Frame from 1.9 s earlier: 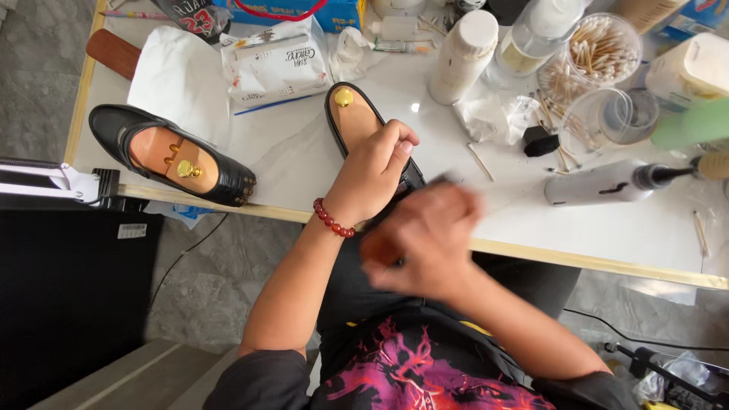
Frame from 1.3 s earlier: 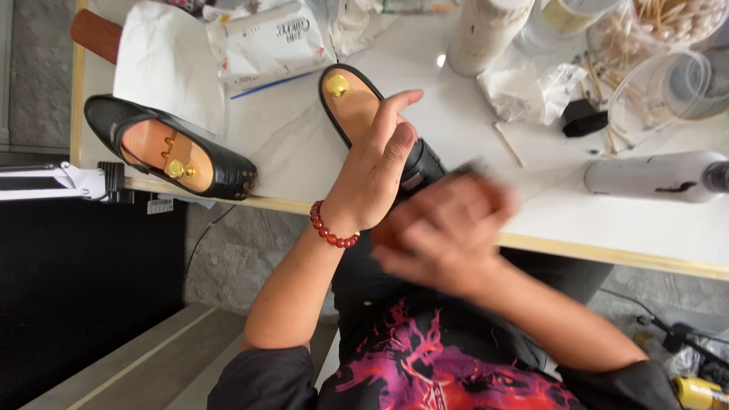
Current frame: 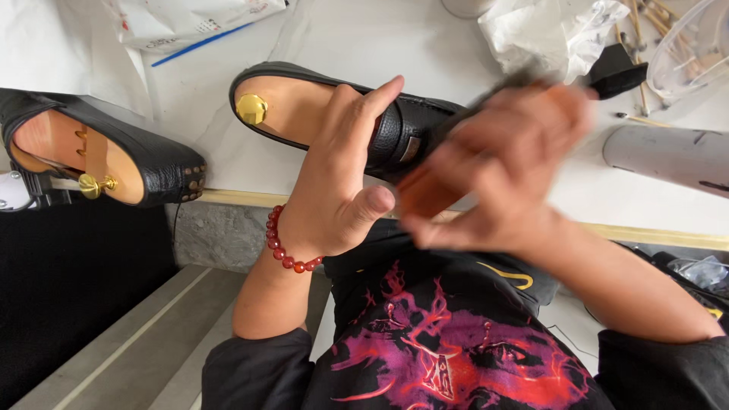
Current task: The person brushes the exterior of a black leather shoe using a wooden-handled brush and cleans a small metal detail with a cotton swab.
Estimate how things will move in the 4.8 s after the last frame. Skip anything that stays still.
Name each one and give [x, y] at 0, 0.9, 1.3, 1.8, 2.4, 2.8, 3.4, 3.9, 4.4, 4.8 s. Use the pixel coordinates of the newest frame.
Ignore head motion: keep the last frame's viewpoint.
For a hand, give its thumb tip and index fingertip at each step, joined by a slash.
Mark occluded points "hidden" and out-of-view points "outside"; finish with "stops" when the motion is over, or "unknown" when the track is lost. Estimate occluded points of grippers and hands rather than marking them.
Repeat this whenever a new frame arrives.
black leather loafer with shoe tree: [379, 129] [389, 130] [392, 136] [384, 144] [372, 153] [376, 156] [372, 162] [372, 154] [377, 141] [382, 153]
wooden shoe brush: [490, 148] [479, 224] [490, 168] [566, 251] [447, 213] [475, 165] [472, 224] [511, 187] [493, 219] [509, 174]
left hand: [386, 196]/[391, 81] [378, 132]/[384, 121] [383, 137]/[374, 137] [377, 137]/[374, 139] [387, 145]/[391, 138] [388, 154]/[389, 148] [387, 160]/[388, 153] [390, 160]/[386, 156] [394, 159]/[392, 160] [386, 162]/[402, 152]
right hand: [401, 225]/[423, 176] [415, 283]/[455, 227] [395, 251]/[437, 192] [499, 316]/[545, 246] [404, 220]/[424, 173] [424, 217]/[447, 170] [437, 296]/[444, 246] [450, 253]/[480, 212] [439, 274]/[482, 231] [410, 245]/[473, 209]

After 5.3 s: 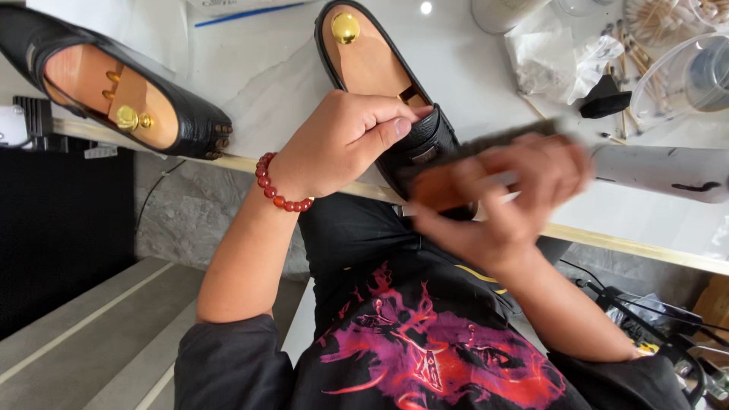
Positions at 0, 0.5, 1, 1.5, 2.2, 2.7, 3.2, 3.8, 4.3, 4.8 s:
black leather loafer with shoe tree: [401, 116] [418, 115] [432, 133] [432, 133] [432, 133] [408, 111] [408, 121] [396, 114] [390, 105] [391, 110]
wooden shoe brush: [492, 169] [447, 187] [530, 156] [543, 229] [563, 193] hidden hidden [573, 196] stops
cotton swab: [533, 107] [533, 107] [533, 107] [533, 107] [533, 107] [521, 135] [509, 162] [457, 172] [429, 168] [467, 165]
left hand: [409, 127]/[416, 126] [413, 118]/[415, 125] [622, 355]/[649, 325] unknown
right hand: [395, 213]/[439, 190] [394, 212]/[420, 190] [458, 196]/[494, 152] [561, 271]/[562, 194] [606, 217]/[593, 192] [542, 127]/[543, 116] [514, 184]/[509, 170] [448, 172]/[453, 162] [428, 163]/[437, 159] [461, 162]/[466, 160]

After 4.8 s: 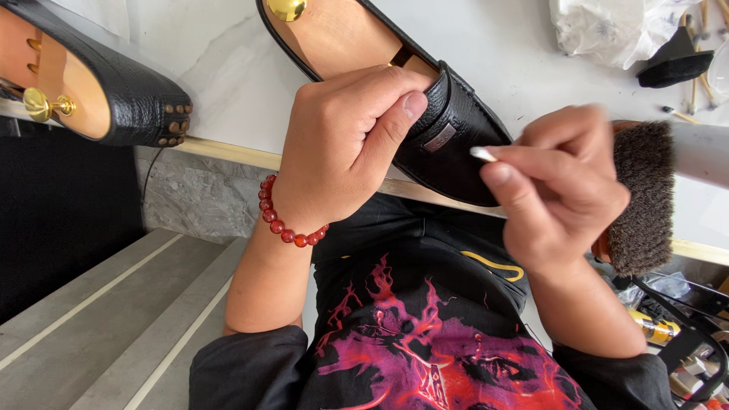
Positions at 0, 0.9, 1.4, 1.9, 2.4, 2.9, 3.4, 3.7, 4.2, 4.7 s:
black leather loafer with shoe tree: [404, 91] [425, 93] [422, 89] stops
cotton swab: [501, 161] [486, 171] [486, 170] [479, 171] [482, 169] [488, 170] [483, 169] [489, 158] [487, 165] [484, 161]
right hand: [493, 156]/[500, 153] [476, 153]/[490, 153] [471, 156]/[483, 158] [467, 154]/[478, 156] [469, 151]/[481, 155] [476, 150]/[489, 154] stops

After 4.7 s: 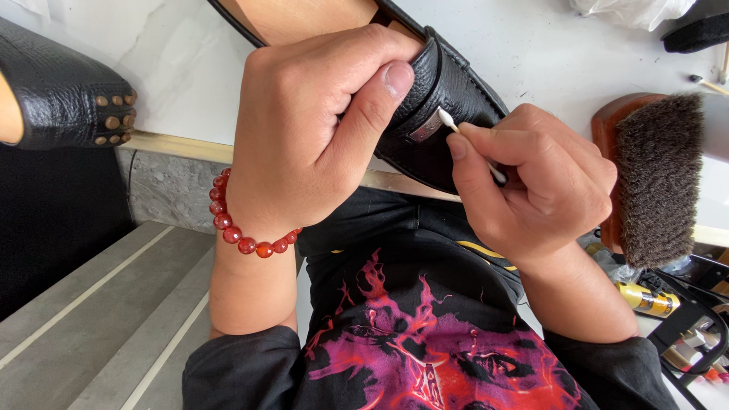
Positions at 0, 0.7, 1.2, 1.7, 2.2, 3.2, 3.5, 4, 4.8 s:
black leather loafer with shoe tree: [392, 66] [388, 68] [382, 69] [380, 72] [380, 70] [375, 71] [374, 71] [369, 66] [366, 66]
cotton swab: [472, 146] [475, 142] [456, 157] [451, 165] [444, 158] [457, 155] [455, 156] [444, 155] [428, 157]
left hand: [391, 64]/[406, 64] [394, 68]/[400, 71] [391, 70]/[395, 77] [388, 74]/[398, 74] [402, 68]/[400, 73] [389, 69]/[397, 68] [391, 68]/[394, 68] [381, 67]/[389, 67] [386, 63]/[390, 62]
right hand: [461, 127]/[477, 138] [451, 130]/[466, 146] [443, 134]/[459, 148] [446, 137]/[463, 155] [436, 137]/[449, 146] [439, 138]/[454, 151] [442, 133]/[457, 149] [437, 134]/[451, 154] [425, 136]/[439, 150]

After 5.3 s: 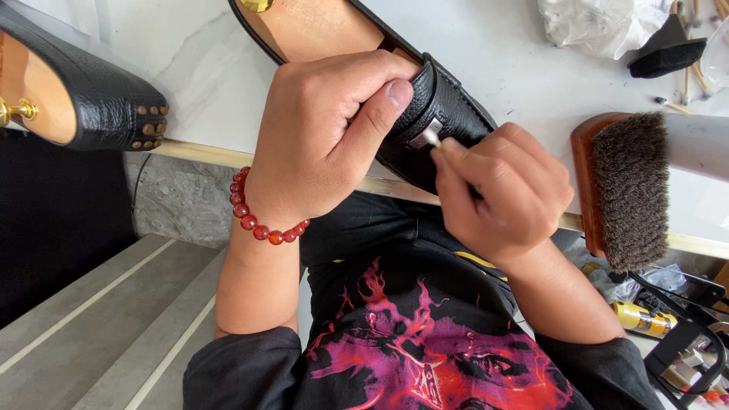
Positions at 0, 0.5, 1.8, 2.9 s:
black leather loafer with shoe tree: [391, 80] [391, 80] [385, 121] [380, 137]
wooden shoe brush: [623, 190] [623, 190] [623, 190] [522, 209]
cotton swab: [449, 157] [467, 157] [548, 33] [548, 33]
left hand: [409, 76]/[412, 73] [407, 78]/[407, 80] [358, 114]/[374, 99] [399, 126]/[388, 127]
right hand: [444, 136]/[457, 154] [455, 136]/[466, 148] [561, 241]/[573, 247] [454, 243]/[442, 241]

